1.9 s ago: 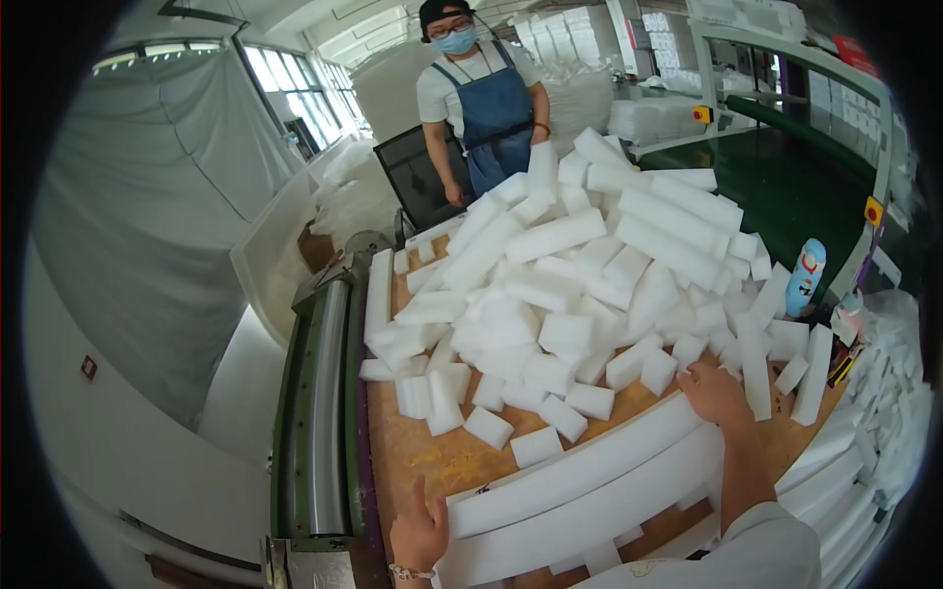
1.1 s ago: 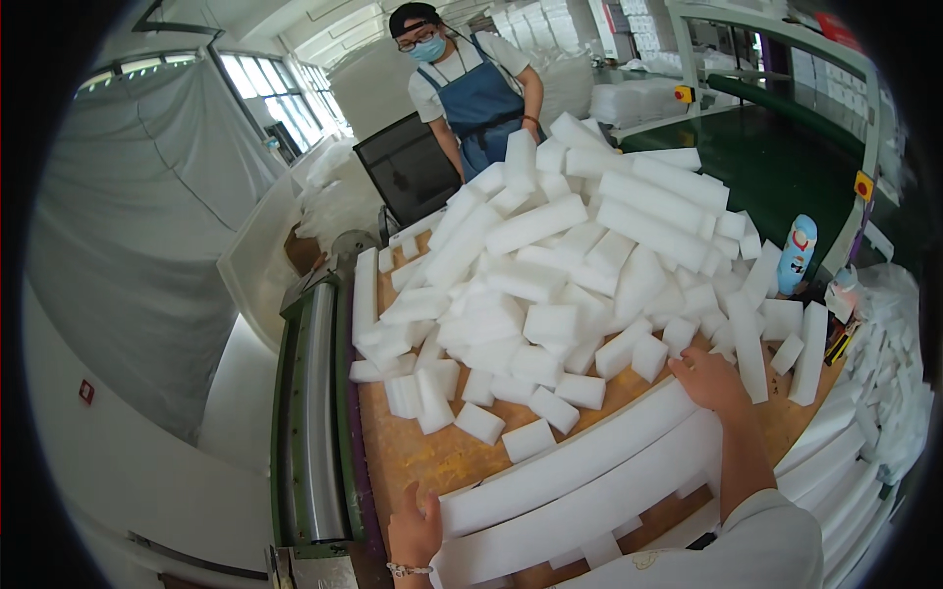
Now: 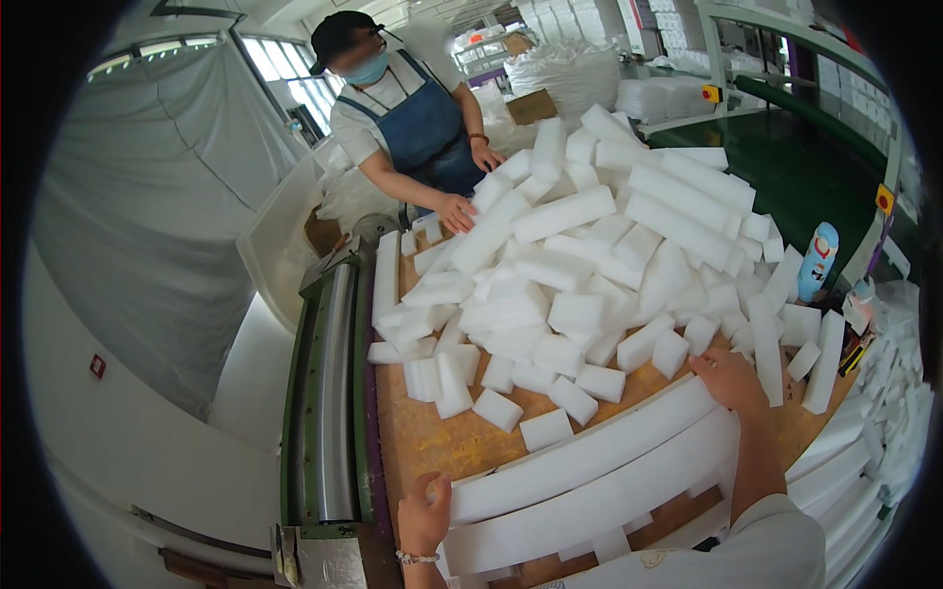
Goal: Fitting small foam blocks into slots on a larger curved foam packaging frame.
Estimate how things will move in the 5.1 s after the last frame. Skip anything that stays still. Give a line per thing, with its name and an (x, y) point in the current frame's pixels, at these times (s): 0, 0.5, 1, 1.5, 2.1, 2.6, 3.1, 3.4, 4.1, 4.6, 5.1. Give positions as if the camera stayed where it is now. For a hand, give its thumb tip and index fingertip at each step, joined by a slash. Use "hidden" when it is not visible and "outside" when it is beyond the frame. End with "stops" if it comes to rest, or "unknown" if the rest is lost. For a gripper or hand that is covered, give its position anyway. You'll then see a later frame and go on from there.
left hand: (446, 483)/(435, 478) (449, 477)/(442, 469) (509, 475)/(504, 470) (472, 482)/(468, 479) (521, 468)/(517, 458) (511, 465)/(502, 458) (469, 471)/(463, 467) (469, 474)/(462, 467) (473, 469)/(466, 464) (497, 443)/(488, 447) (516, 449)/(506, 447)
right hand: (700, 358)/(710, 367) (701, 355)/(708, 353) (573, 447)/(585, 443) (664, 382)/(676, 382) (617, 408)/(626, 416) (605, 406)/(618, 408) (681, 359)/(680, 359) (682, 366)/(679, 358) (685, 356)/(678, 345) (672, 339)/(667, 327) (610, 377)/(613, 377)

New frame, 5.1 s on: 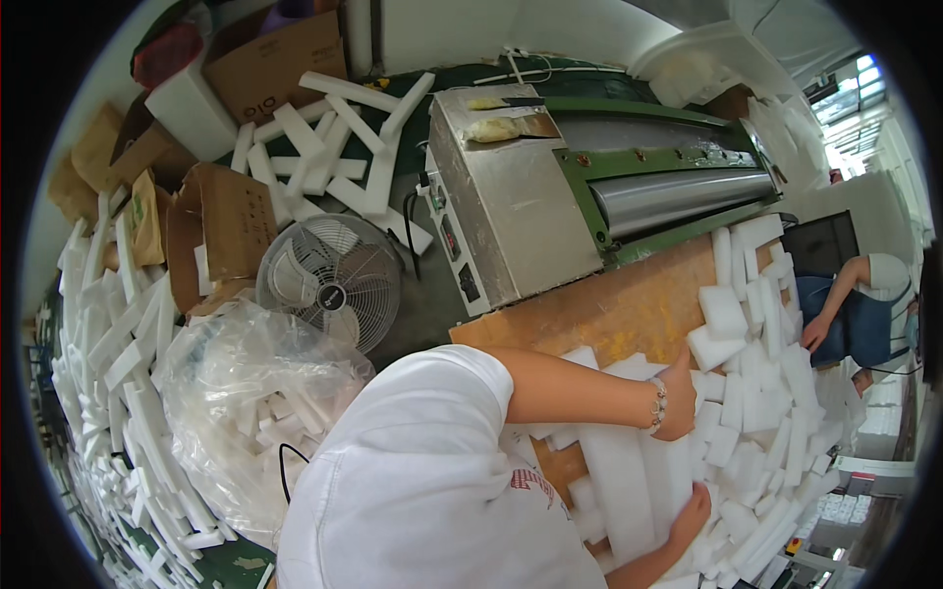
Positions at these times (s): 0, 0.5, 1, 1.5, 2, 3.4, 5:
left hand: (673, 426)/(666, 408) (675, 433)/(653, 422) (685, 423)/(676, 401) (680, 388)/(642, 350) (681, 408)/(653, 382) (668, 397)/(644, 384) (669, 393)/(651, 381)
right hand: (699, 490)/(690, 485) (673, 444)/(669, 435) (688, 446)/(672, 456) (691, 539)/(674, 548) (693, 535)/(684, 536) (682, 528)/(676, 528) (690, 533)/(684, 535)

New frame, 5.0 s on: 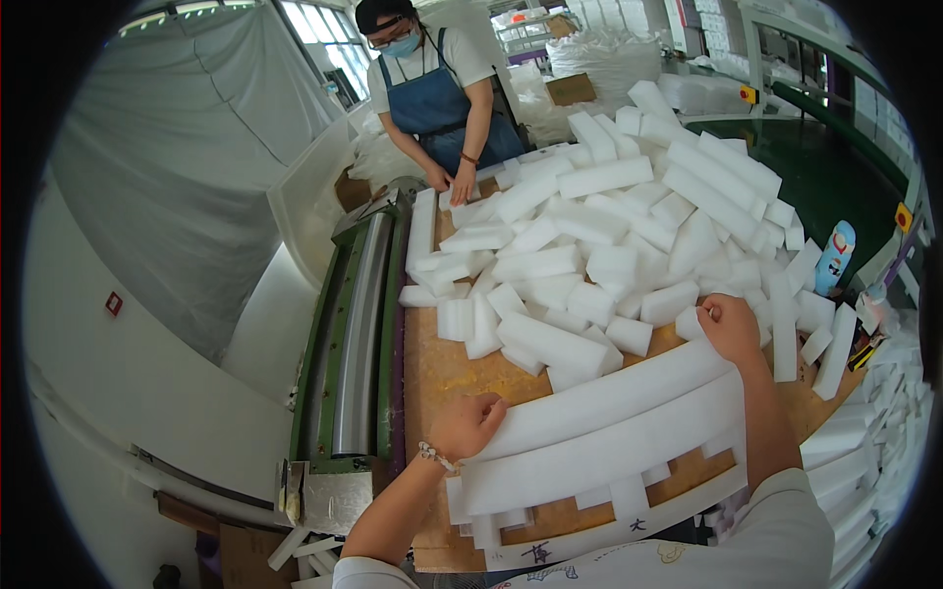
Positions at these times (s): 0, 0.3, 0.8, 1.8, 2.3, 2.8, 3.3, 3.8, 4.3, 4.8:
small white foam block: (455, 320) (455, 320) (455, 320) (455, 320) (455, 320) (455, 320) (412, 325) (419, 325) (418, 329) (405, 306)
left hand: (499, 407)/(496, 416) (499, 406)/(494, 418) (547, 396)/(536, 409) (505, 401)/(497, 398) (509, 398)/(504, 407) (477, 337)/(478, 332) (423, 343)/(416, 318) (418, 348)/(418, 318) (417, 348)/(410, 320) (400, 312)/(395, 292)
right hand: (705, 314)/(708, 320) (703, 317)/(705, 323) (633, 355)/(639, 359) (708, 319)/(710, 324) (705, 323)/(706, 325) (605, 386)/(609, 385) (602, 386)/(603, 381) stops

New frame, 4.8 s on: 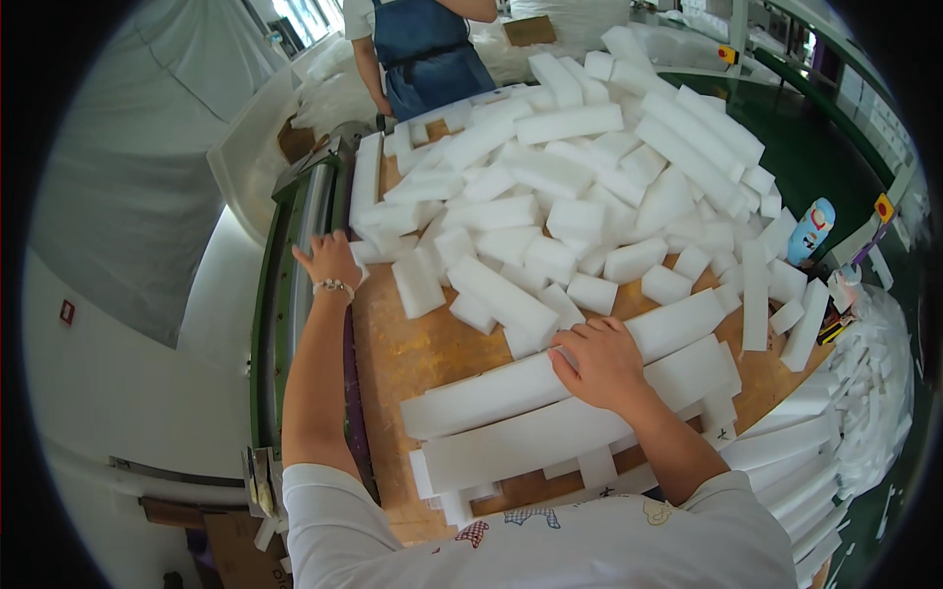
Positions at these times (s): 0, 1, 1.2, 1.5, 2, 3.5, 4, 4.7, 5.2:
long white foam strip: (575, 428) (575, 428) (575, 428) (575, 428) (575, 428) (575, 428) (575, 428) (589, 442) (630, 460)
small white foam block: (351, 265) (361, 280) (363, 278) (358, 258) (428, 219) (428, 219) (428, 219) hidden hidden
left hand: (346, 273)/(339, 251) (357, 299)/(351, 274) (355, 301)/(346, 271) (355, 282)/(340, 250) (518, 335)/(533, 287) (459, 385)/(455, 360) (469, 479)/(458, 432) (491, 501)/(472, 473) (478, 511)/(469, 481)

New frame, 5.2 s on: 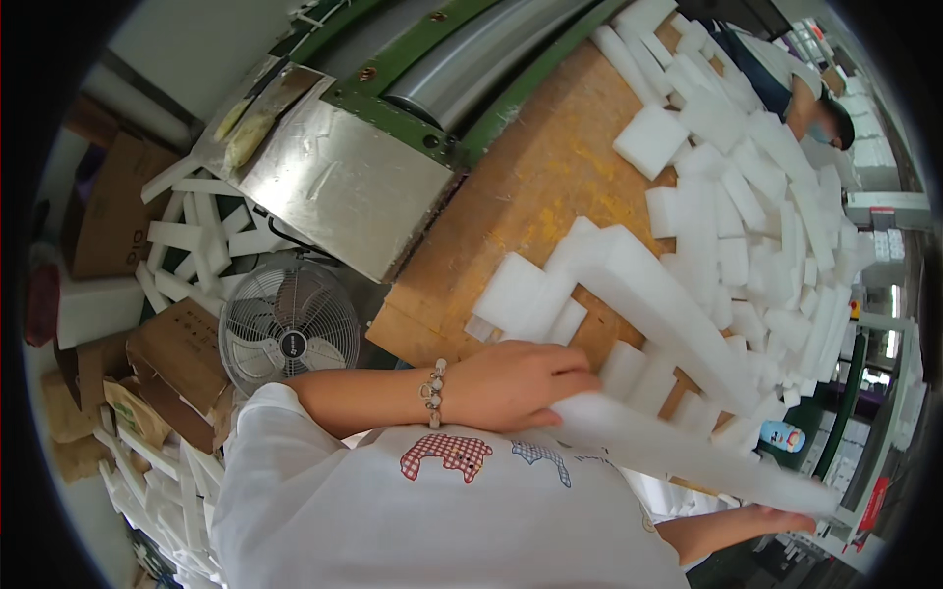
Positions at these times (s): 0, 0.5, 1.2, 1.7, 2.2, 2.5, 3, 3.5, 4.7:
long white foam strip: (685, 454) (554, 19) (415, 23) (624, 112) (518, 27) outside (421, 30) (629, 128) (618, 386)
left hand: (560, 394)/(589, 361) outside (229, 6)/outside (450, 25)/(467, 9) outside unknown
right hand: (816, 520)/(824, 481) (712, 165)/(726, 134) (544, 90)/(563, 71) (773, 281)/(790, 259) (668, 122)/(687, 104) (448, 36)/(465, 37) (552, 102)/(567, 86) (724, 248)/(741, 222) (729, 479)/(740, 466)

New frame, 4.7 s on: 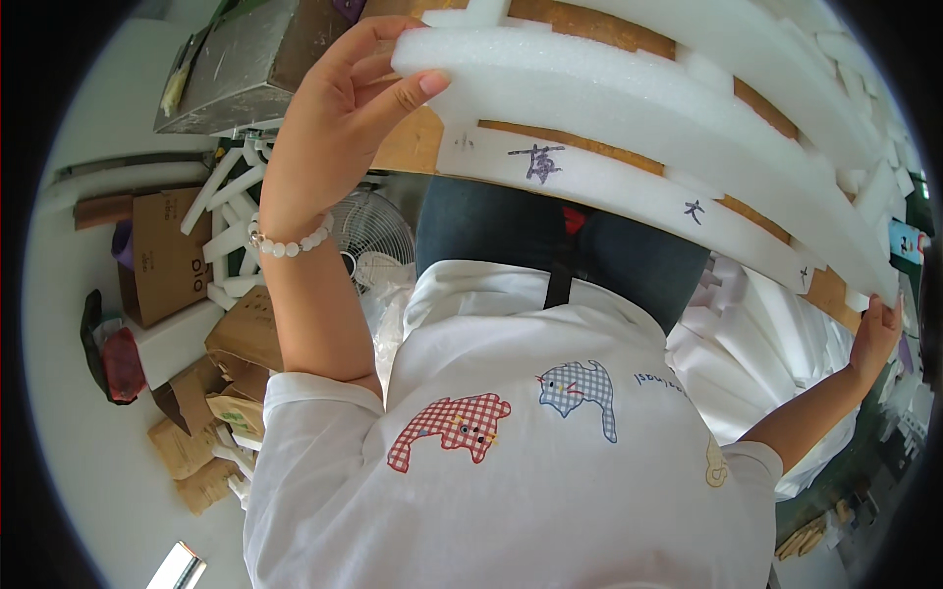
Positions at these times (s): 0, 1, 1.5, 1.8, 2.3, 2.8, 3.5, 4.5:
long white foam strip: (670, 130) (693, 144) (663, 122) (722, 150) (680, 146) (660, 129) (706, 151) (693, 146)
left hand: (442, 74)/(440, 27) (386, 85)/(381, 43) unknown
right hand: (875, 297)/(882, 278) (850, 279)/(858, 256) (838, 274)/(832, 258) (834, 275)/(828, 257) (757, 206)/(803, 142) (686, 170)/(712, 128) (828, 238)/(832, 228) (849, 231)/(839, 218)

